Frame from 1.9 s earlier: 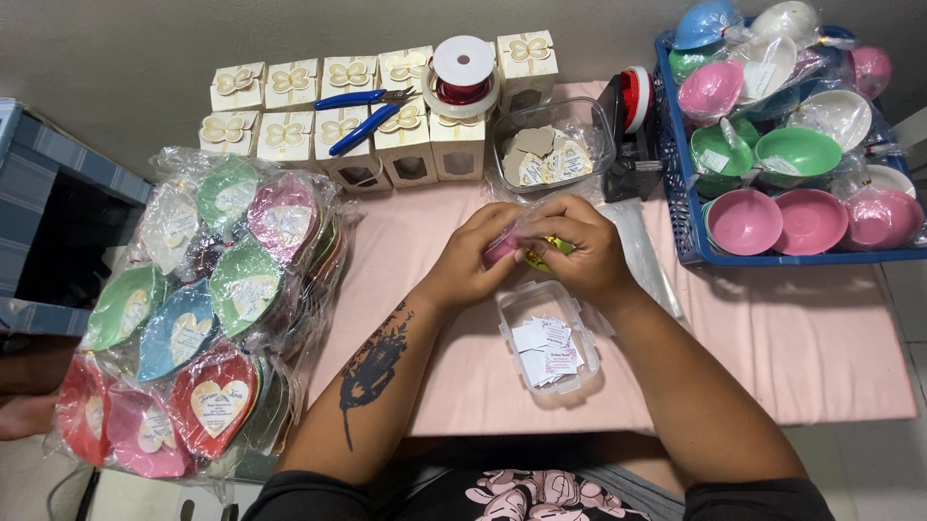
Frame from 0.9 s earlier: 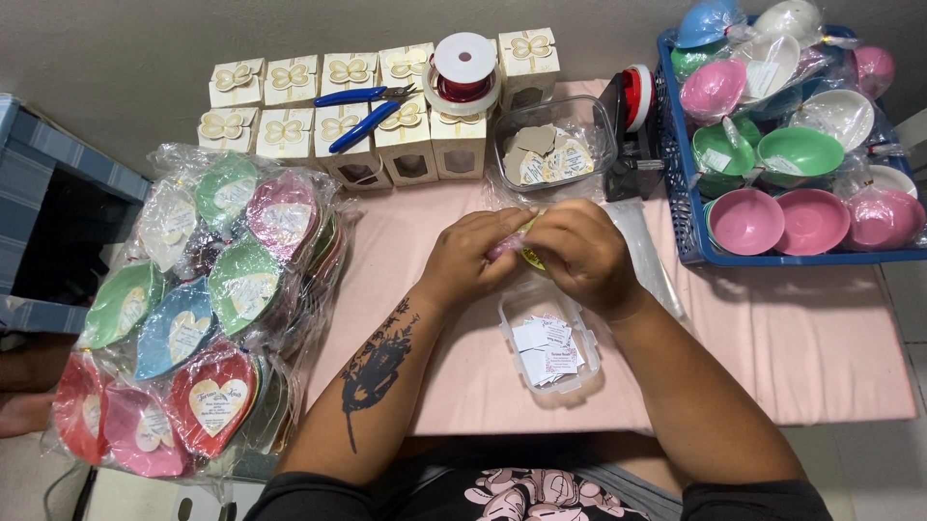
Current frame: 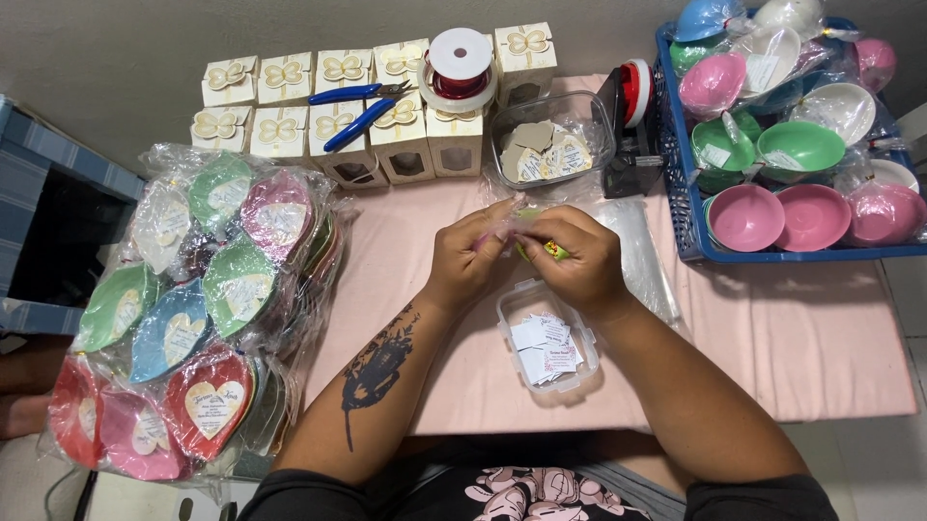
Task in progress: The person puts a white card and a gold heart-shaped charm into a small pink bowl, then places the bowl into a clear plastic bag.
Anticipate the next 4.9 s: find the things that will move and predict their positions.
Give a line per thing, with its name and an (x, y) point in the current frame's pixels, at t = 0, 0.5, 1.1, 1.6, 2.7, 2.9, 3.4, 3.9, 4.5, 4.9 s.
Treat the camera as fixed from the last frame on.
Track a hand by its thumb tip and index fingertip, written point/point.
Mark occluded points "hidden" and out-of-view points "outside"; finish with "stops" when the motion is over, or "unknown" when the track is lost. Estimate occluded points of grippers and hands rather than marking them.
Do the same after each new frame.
small pink bowl in clear plastic bag: (495, 236) (512, 232) (517, 239) (513, 229) (511, 241) (511, 246) (505, 245) (503, 252) (495, 245) (496, 248)
left hand: (501, 233)/(514, 212) (514, 229)/(526, 207) (528, 244)/(530, 213) (527, 234)/(530, 195) (523, 239)/(526, 211) (525, 241)/(529, 216) (523, 248)/(523, 223) (526, 251)/(528, 235) (514, 249)/(520, 246) (518, 255)/(521, 249)
right hand: (517, 234)/(516, 229) (524, 235)/(528, 203) (528, 242)/(521, 217) (522, 242)/(531, 220) (533, 233)/(530, 223) (531, 234)/(529, 223) (529, 237)/(516, 232) (538, 241)/(523, 234) (523, 244)/(517, 243) (525, 246)/(516, 240)

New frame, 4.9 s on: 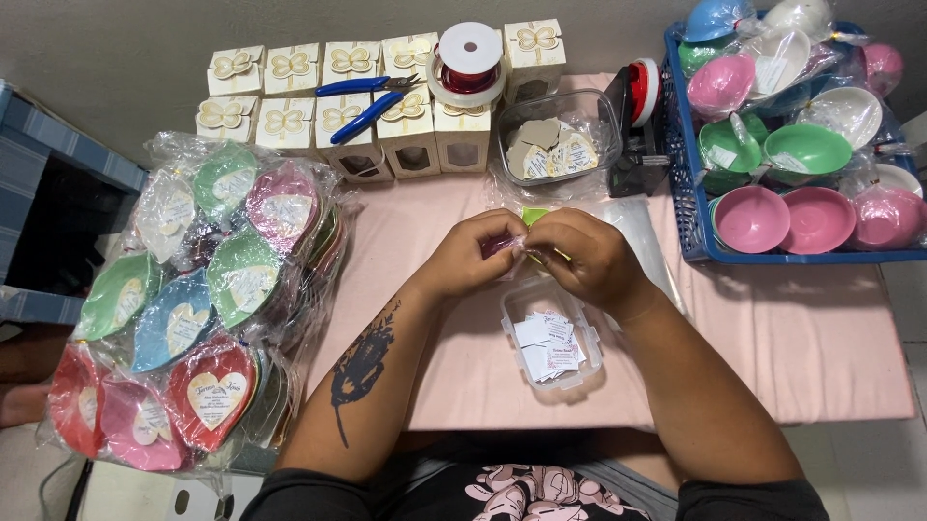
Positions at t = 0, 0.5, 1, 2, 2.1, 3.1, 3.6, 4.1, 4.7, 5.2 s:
small pink bowl in clear plastic bag: (498, 246) (500, 241) (502, 240) (504, 230) (505, 226) (505, 232) (506, 223) (506, 226) (510, 216) (502, 192)
left hand: (520, 254)/(523, 248) (526, 249)/(525, 224) (523, 240)/(522, 217) (523, 240)/(517, 203) (524, 238)/(510, 202) (515, 234)/(520, 207) (521, 234)/(519, 190) (532, 241)/(518, 207) (520, 229)/(514, 218) (520, 217)/(518, 224)
right hand: (528, 245)/(520, 239) (534, 235)/(531, 233) (537, 231)/(530, 224) (542, 226)/(536, 220) (540, 225)/(535, 219) (533, 230)/(530, 222) (539, 221)/(535, 218) (541, 221)/(534, 219) (536, 220)/(530, 215) (534, 218)/(536, 210)

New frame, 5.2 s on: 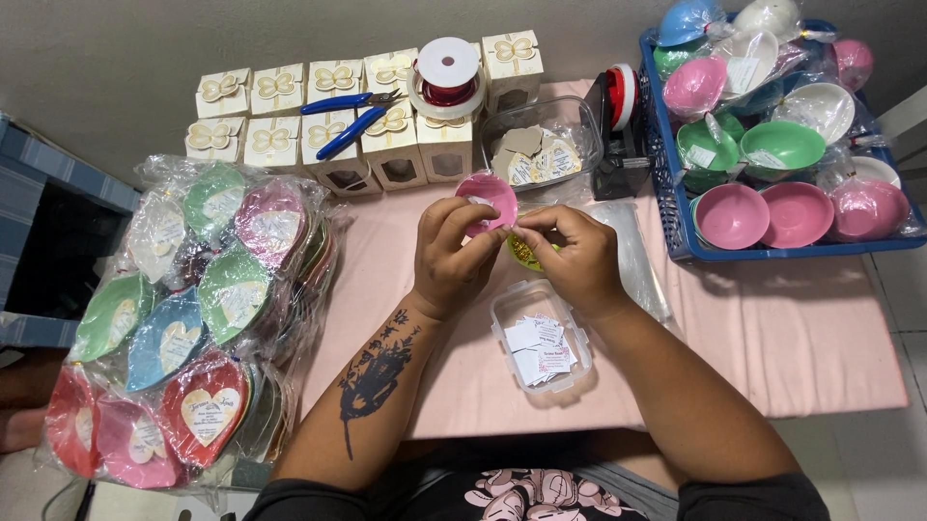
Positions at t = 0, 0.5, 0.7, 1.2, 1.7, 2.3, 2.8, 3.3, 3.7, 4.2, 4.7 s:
small pink bowl in clear plastic bag: (487, 203) (490, 204) (514, 182) (484, 230) (484, 257) (482, 264) (486, 272) (478, 265) stops
left hand: (505, 226)/(504, 234) (508, 225)/(505, 232) (505, 244)/(487, 207) (481, 232)/(473, 194) (508, 257)/(507, 234) (501, 256)/(502, 246) (511, 255)/(508, 254) (501, 243)/(497, 245) stops
right hand: (519, 227)/(521, 219) (523, 227)/(522, 221) (546, 207)/(549, 205) (523, 232)/(521, 232) (507, 243)/(504, 244) (508, 238)/(503, 236) (524, 231)/(517, 225) (616, 272)/(608, 264) (614, 361)/(614, 359) (540, 242)/(536, 239) (525, 246)/(524, 241)

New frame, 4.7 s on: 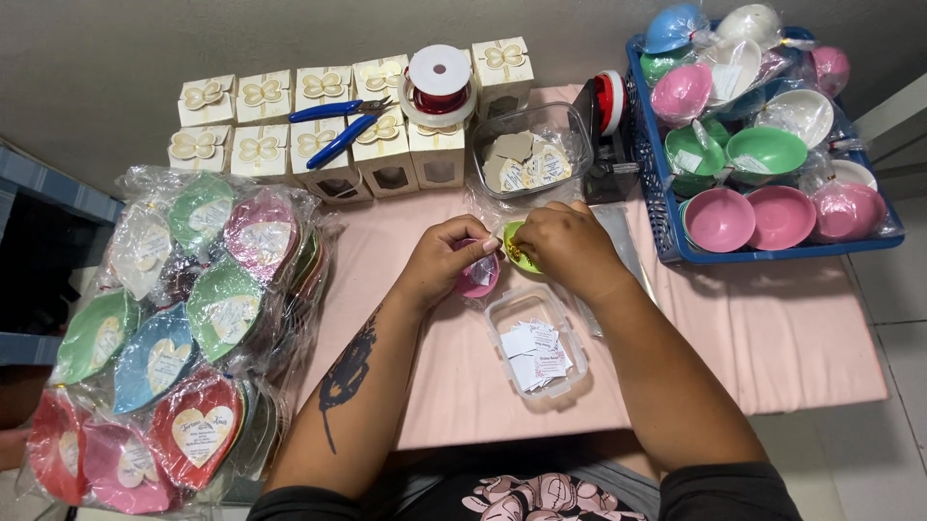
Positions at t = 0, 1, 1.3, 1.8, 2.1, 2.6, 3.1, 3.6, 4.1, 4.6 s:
left hand: (499, 248)/(495, 251) (496, 239)/(495, 243) (496, 239)/(497, 242) (497, 240)/(500, 243) (496, 239)/(499, 240) (499, 249)/(502, 249) (503, 250)/(500, 241) (501, 245)/(494, 231) (500, 247)/(494, 240) (503, 250)/(498, 243)
right hand: (520, 251)/(519, 247) (519, 235)/(511, 226) (515, 239)/(505, 235) (513, 240)/(506, 235) (516, 231)/(509, 216) (513, 238)/(507, 232) (514, 240)/(509, 233) (509, 246)/(504, 234) (506, 252)/(505, 209) (505, 244)/(499, 232)

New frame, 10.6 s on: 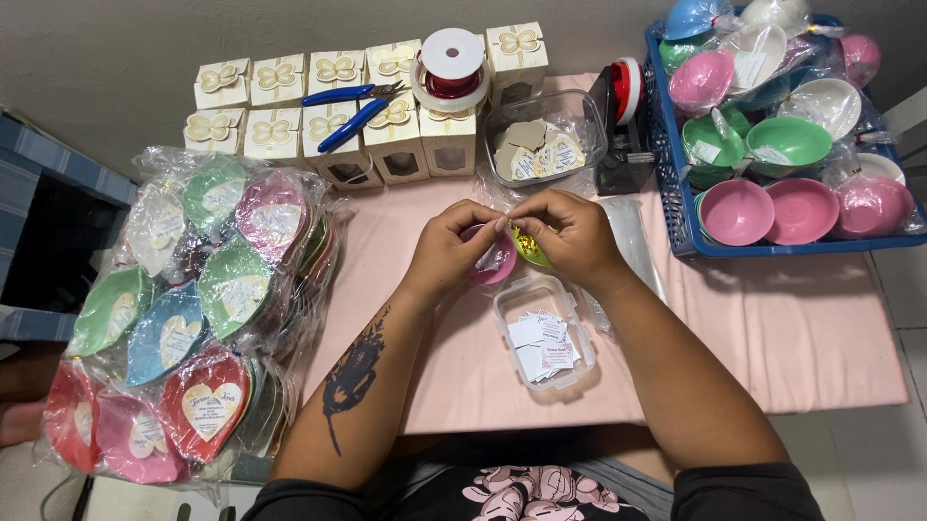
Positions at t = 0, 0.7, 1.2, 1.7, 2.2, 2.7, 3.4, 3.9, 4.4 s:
gold twist tie: (507, 220) (510, 221) (510, 219) (508, 221) (509, 220) (508, 222) (507, 237) stops
left hand: (503, 224)/(506, 220) (507, 230)/(506, 222) (505, 225)/(505, 219) (506, 224)/(505, 220) (504, 229)/(504, 223) (498, 224)/(497, 217) (516, 249)/(512, 246) (518, 263)/(513, 261) (508, 244)/(508, 238)
right hand: (514, 217)/(511, 212) (515, 231)/(511, 207) (514, 227)/(511, 204) (513, 226)/(510, 205) (513, 226)/(510, 202) (519, 227)/(514, 192) (515, 238)/(509, 233) stops

